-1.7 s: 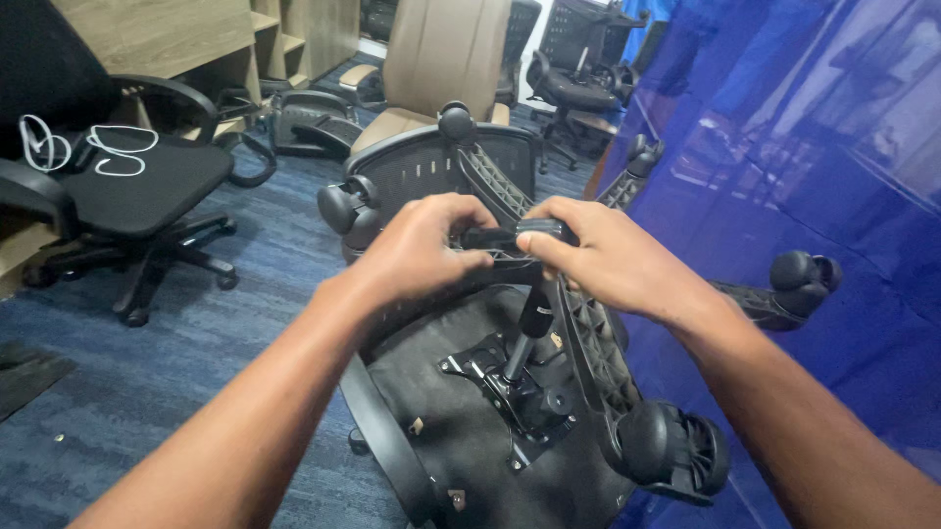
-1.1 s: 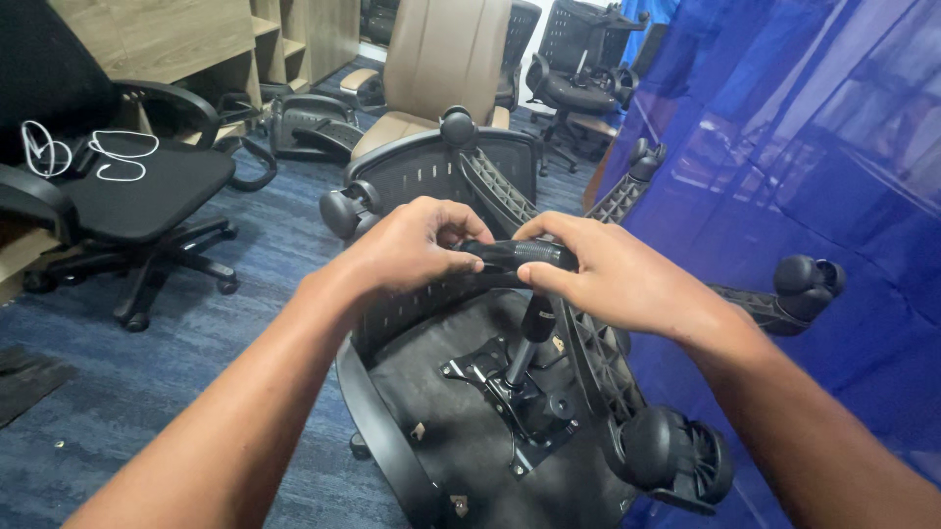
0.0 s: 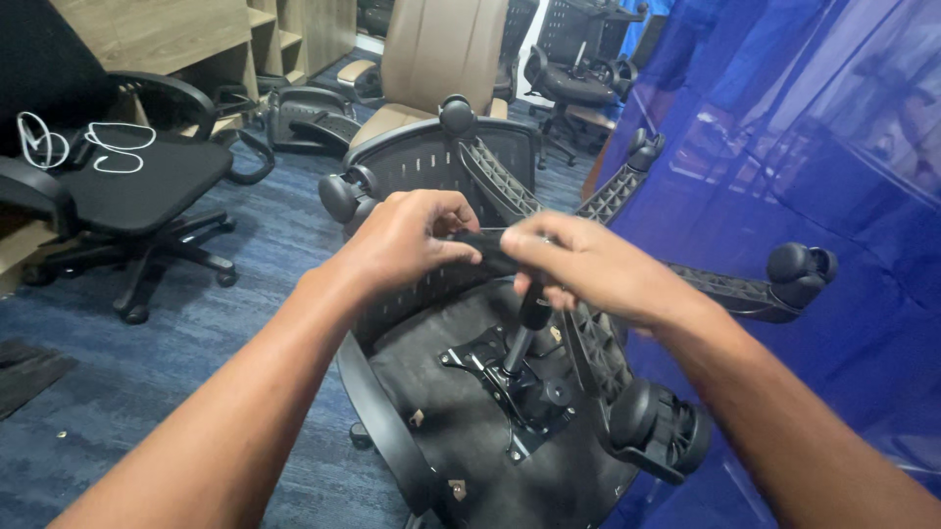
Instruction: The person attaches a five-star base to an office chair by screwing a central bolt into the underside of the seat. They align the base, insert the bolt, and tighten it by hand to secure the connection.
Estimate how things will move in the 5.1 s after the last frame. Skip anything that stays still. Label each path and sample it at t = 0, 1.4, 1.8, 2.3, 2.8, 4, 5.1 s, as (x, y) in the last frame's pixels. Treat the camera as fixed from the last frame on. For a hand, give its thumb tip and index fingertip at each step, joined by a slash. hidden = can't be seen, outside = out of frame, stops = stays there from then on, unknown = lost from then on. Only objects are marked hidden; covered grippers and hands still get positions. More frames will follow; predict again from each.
black-handled screwdriver: (497, 242) (503, 239) (496, 240) (512, 238) (501, 228) (498, 224) (489, 223)
left hand: (475, 258)/(469, 229) (480, 265)/(474, 223) (471, 256)/(466, 231) (477, 249)/(476, 225) (469, 253)/(468, 221) (454, 230)/(452, 217) (433, 228)/(440, 223)
right hand: (521, 244)/(513, 260) (525, 248)/(528, 264) (512, 242)/(513, 253) (547, 201)/(518, 265) (522, 206)/(533, 262) (514, 205)/(519, 239) (508, 216)/(522, 229)

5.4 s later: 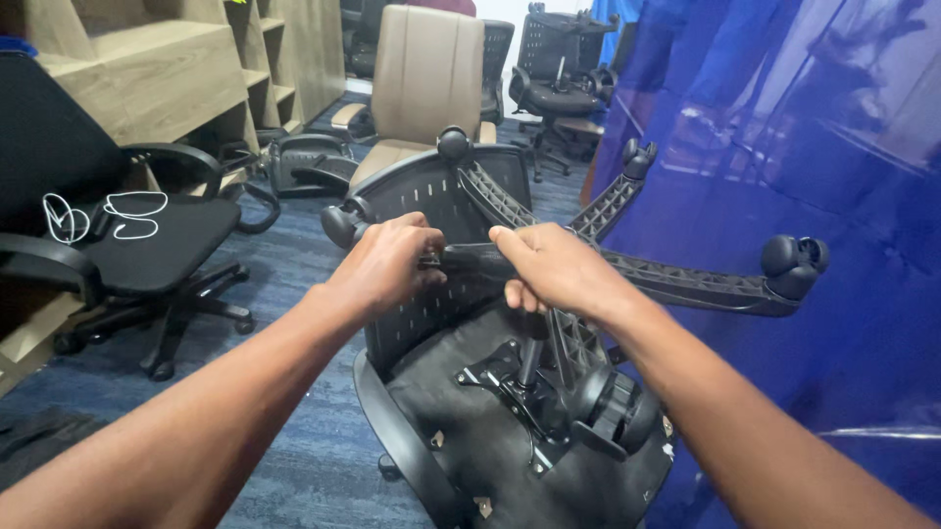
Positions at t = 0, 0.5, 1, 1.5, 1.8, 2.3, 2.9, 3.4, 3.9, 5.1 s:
black-handled screwdriver: (473, 259) (472, 251) (469, 243) (479, 245) (481, 261) (491, 265) (488, 263) (481, 241) (476, 249) (473, 239)
left hand: (433, 279)/(435, 254) (449, 280)/(444, 241) (438, 268)/(438, 236) (425, 266)/(433, 260) (462, 274)/(464, 254) (467, 279)/(455, 250) (463, 282)/(459, 261) (466, 262)/(459, 235) (463, 271)/(451, 242) (462, 259)/(452, 234)
right hand: (491, 231)/(497, 278) (484, 238)/(501, 267) (491, 236)/(521, 269) (496, 255)/(499, 244) (496, 242)/(501, 277) (513, 240)/(511, 292) (493, 237)/(501, 290) (489, 219)/(507, 267) (487, 228)/(519, 273) (485, 219)/(494, 261)

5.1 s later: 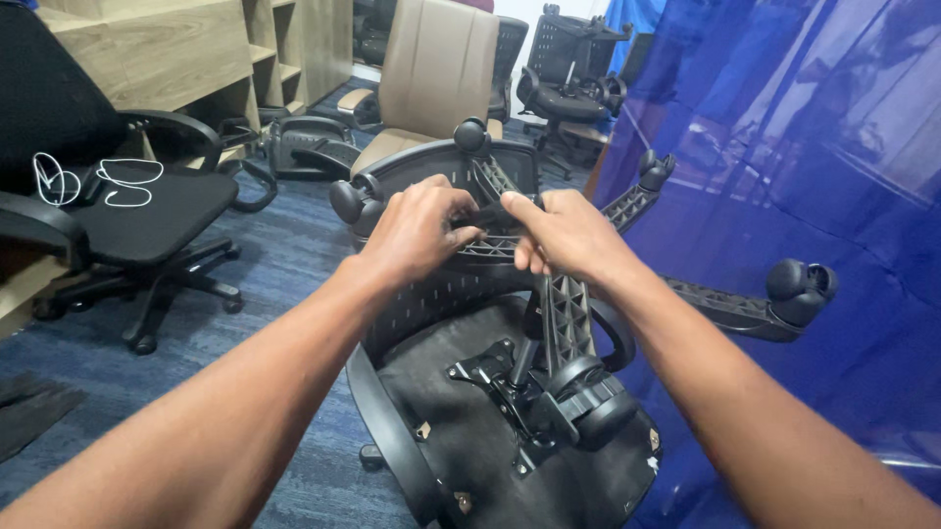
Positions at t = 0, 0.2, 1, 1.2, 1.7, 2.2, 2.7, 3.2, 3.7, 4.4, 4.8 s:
black-handled screwdriver: (491, 217) (491, 229) (503, 230) (490, 238) (494, 231) (502, 225) (489, 226) (490, 231) (489, 231) (492, 240) (493, 227)
left hand: (478, 237)/(470, 211) (475, 243)/(468, 218) (471, 250)/(462, 226) (472, 263)/(464, 229) (470, 250)/(458, 220) (474, 248)/(453, 219) (471, 241)/(457, 207) (471, 248)/(463, 216) (472, 250)/(455, 219) (474, 257)/(466, 226) (475, 254)/(470, 222)
right hand: (506, 198)/(509, 241) (507, 210)/(518, 260) (499, 252)/(508, 226) (492, 230)/(501, 261) (505, 239)/(508, 241) (514, 247)/(520, 220) (507, 227)/(512, 245) (506, 225)/(516, 261) (508, 222)/(519, 261) (507, 227)/(518, 272) (518, 228)/(521, 241)

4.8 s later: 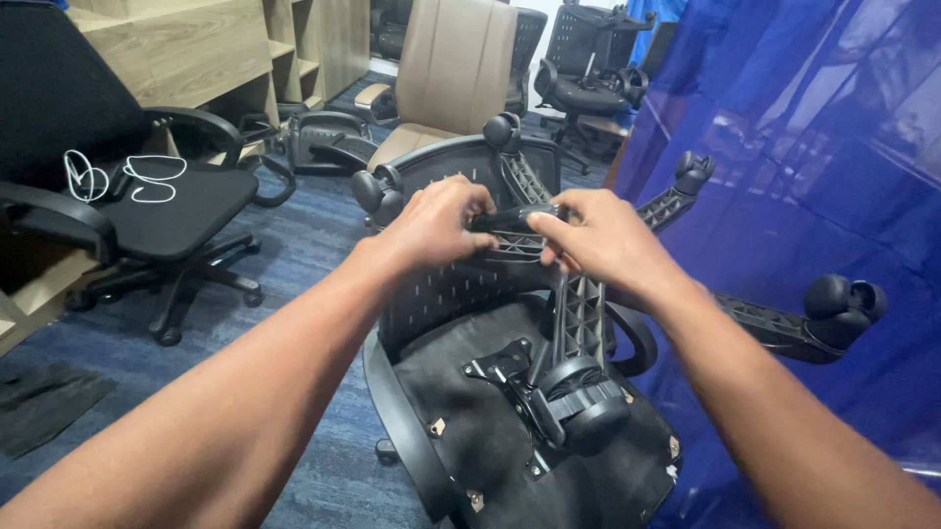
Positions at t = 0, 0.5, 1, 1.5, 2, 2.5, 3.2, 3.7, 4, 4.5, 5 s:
left hand: (490, 247)/(485, 215) (485, 246)/(481, 215) (485, 243)/(480, 217) (482, 247)/(472, 209) (481, 244)/(479, 207) (474, 252)/(474, 223) (477, 236)/(471, 201) (467, 244)/(459, 211) (479, 245)/(471, 204) (477, 227)/(463, 200) (474, 235)/(466, 195)
right hand: (533, 221)/(537, 235) (533, 231)/(529, 223) (527, 252)/(532, 210) (523, 216)/(529, 239) (521, 221)/(532, 245) (513, 225)/(522, 244) (507, 245)/(513, 206) (508, 214)/(505, 251) (509, 227)/(512, 220) (514, 237)/(522, 211) (501, 203)/(503, 242)

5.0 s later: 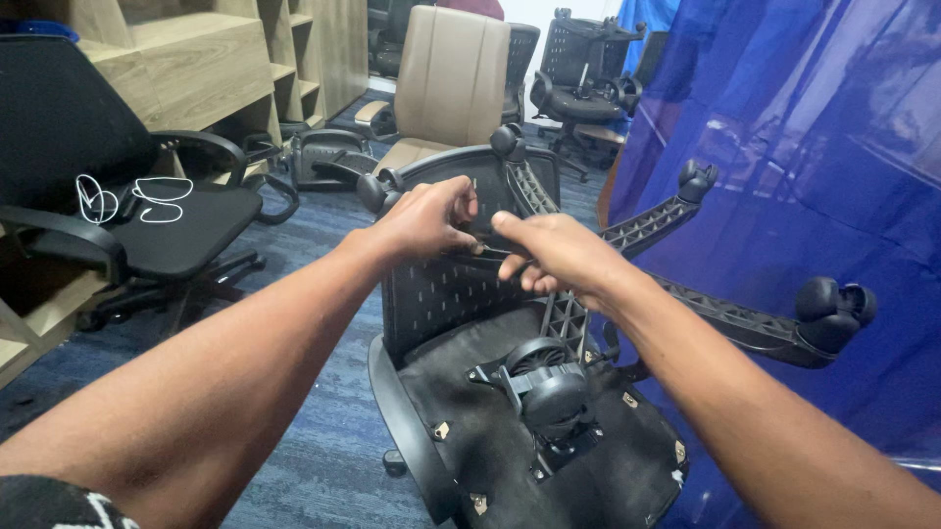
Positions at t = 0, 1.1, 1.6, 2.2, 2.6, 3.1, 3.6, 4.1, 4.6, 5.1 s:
black-handled screwdriver: (491, 235) (499, 242) (599, 225) (690, 222) (683, 229) (687, 249) (659, 244) (664, 232) stops
five-star chair base with casters: (570, 267) (570, 267) (570, 267) (570, 267) (570, 267) (605, 281) (606, 287) (600, 278) stops
left hand: (475, 250)/(466, 211) (477, 256)/(473, 226) (574, 244)/(568, 216) (640, 251)/(642, 231) (644, 265)/(636, 224) (659, 265)/(655, 242) (628, 269)/(609, 237) (643, 255)/(643, 218) (642, 248)/(653, 214) (639, 251)/(645, 208)
right hand: (500, 219)/(504, 256) (512, 224)/(500, 249) (607, 230)/(603, 223) (698, 230)/(705, 208) (695, 243)/(694, 218) (687, 271)/(686, 232) (667, 254)/(688, 251) (671, 244)/(673, 219) (681, 243)/(669, 213) (664, 249)/(664, 197)

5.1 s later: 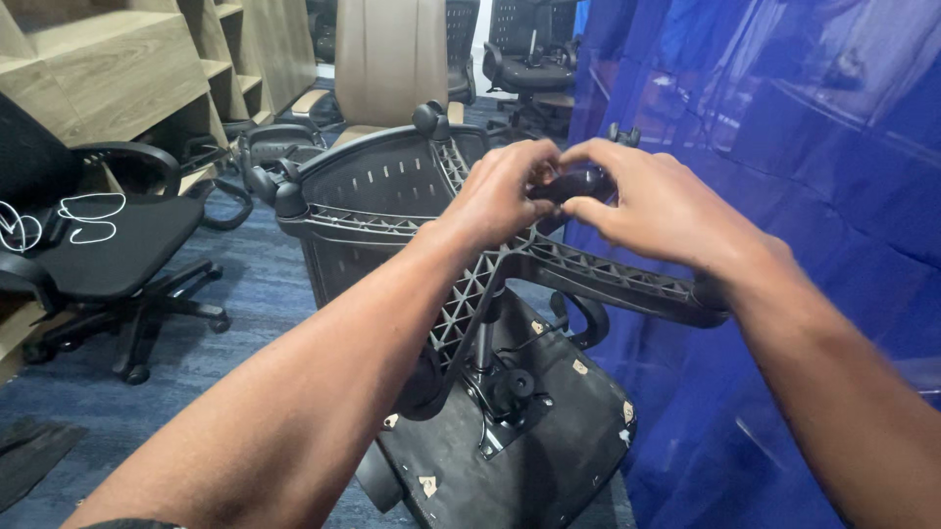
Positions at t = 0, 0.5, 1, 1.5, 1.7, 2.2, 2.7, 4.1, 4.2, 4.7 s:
black-handled screwdriver: (570, 184) (571, 191) (562, 185) (571, 187) (573, 183) (566, 160) (568, 168) (568, 166) (565, 165) (560, 154)
left hand: (555, 209)/(555, 167) (557, 220)/(556, 188) (543, 213)/(546, 175) (556, 214)/(551, 172) (558, 211)/(558, 174) (549, 192)/(538, 159) (546, 199)/(544, 158) (552, 199)/(555, 164) (549, 201)/(554, 172) (557, 187)/(557, 154)
right hand: (557, 202)/(557, 152) (550, 205)/(569, 151) (555, 164)/(581, 188) (567, 171)/(598, 202) (562, 196)/(568, 162) (566, 167)/(571, 131) (558, 190)/(554, 138) (555, 153)/(595, 174) (549, 165)/(596, 166) (559, 129)/(585, 182)

